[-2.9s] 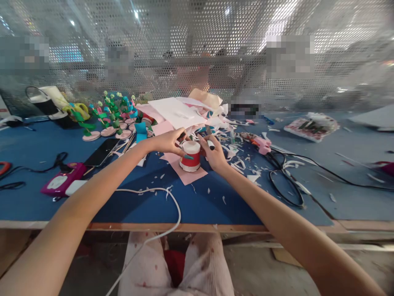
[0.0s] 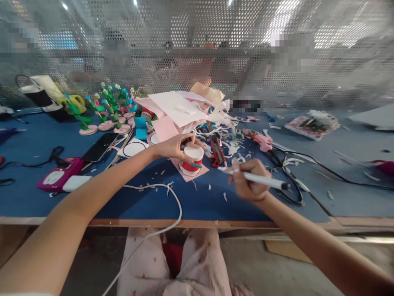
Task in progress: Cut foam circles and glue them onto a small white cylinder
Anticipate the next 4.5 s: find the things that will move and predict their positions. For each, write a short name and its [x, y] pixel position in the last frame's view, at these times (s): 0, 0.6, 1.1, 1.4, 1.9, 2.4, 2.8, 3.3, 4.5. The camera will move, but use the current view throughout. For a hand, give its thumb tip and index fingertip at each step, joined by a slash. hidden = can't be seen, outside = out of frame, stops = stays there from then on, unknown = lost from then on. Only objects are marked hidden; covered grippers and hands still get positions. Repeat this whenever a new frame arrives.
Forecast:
white marker with black end: [257, 178] [211, 179] [210, 178] [215, 176] [212, 179] [224, 168] [223, 156] [216, 146] [211, 138]
left hand: [194, 166]/[187, 146] [195, 168]/[190, 149] [196, 168]/[191, 148] [195, 169]/[193, 149] [195, 168]/[192, 149] [196, 168]/[194, 151] [197, 166]/[189, 149] stops
right hand: [224, 171]/[228, 174] [195, 178]/[197, 181] [195, 176]/[203, 183] [197, 174]/[203, 180] [195, 178]/[201, 183] [203, 172]/[215, 177] [210, 157]/[218, 162] [202, 151]/[209, 157] [200, 143]/[205, 146]

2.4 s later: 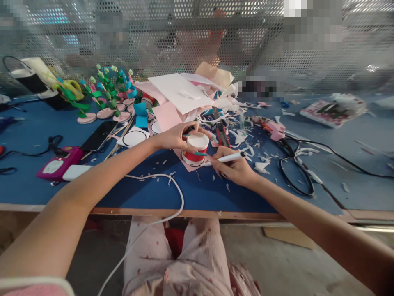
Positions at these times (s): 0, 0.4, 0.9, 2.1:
white marker with black end: [230, 157] [230, 144] [222, 134] [216, 125]
right hand: [206, 162]/[219, 166] [215, 145]/[224, 151] [206, 139]/[213, 146] [204, 131]/[209, 134]

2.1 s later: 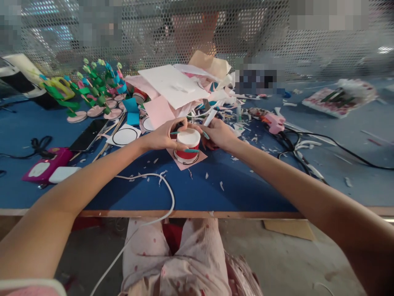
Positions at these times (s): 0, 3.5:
white marker with black end: [209, 119] [217, 128]
right hand: [197, 126]/[202, 130] [197, 130]/[208, 135]

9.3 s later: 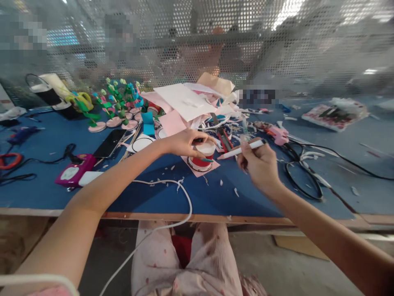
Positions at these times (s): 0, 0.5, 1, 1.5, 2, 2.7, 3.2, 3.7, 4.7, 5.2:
red and white small jar: hidden [156, 116] [132, 123] stops
pink foam sheet: [176, 127] [176, 127] [176, 127] [176, 127] [176, 127] [176, 127] [189, 147] [192, 139] [187, 126] [188, 123]
white marker with black end: [242, 149] [227, 117] [219, 123] [213, 124] [207, 132] [218, 133] [227, 124] hidden hidden hidden
right hand: [240, 137]/[247, 150] [228, 104]/[231, 117] [230, 108]/[226, 123] [224, 111]/[222, 123] [207, 127]/[212, 135] [215, 131]/[217, 137] [234, 125]/[230, 132] [216, 138]/[224, 129] unknown

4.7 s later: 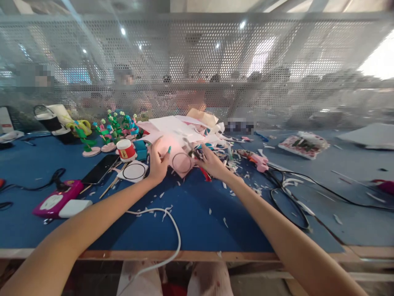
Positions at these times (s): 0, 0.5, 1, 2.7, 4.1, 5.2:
pink foam sheet: [175, 155] [176, 152] [173, 147] [168, 138] [172, 139] [173, 152]
blue-handled scissors: hidden [197, 151] hidden [206, 161] [204, 168] [203, 172]
left hand: [169, 152]/[162, 141] [178, 157]/[167, 144] [177, 148]/[163, 133] [175, 141]/[170, 117] [178, 149]/[178, 124] [176, 163]/[189, 140]

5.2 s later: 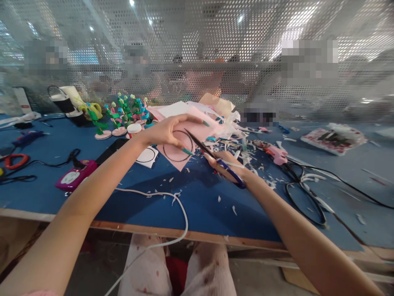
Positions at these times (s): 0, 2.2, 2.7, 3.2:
blue-handled scissors: [215, 159] [222, 149] [229, 145] hidden
small pink foam piece with circle outline: hidden [180, 143] [183, 120] [191, 114]
left hand: [188, 148]/[204, 125] [189, 142]/[192, 114] [188, 126]/[176, 103] [191, 117]/[179, 99]
right hand: [199, 157]/[217, 166] [218, 142]/[219, 160] [232, 132]/[219, 154] unknown

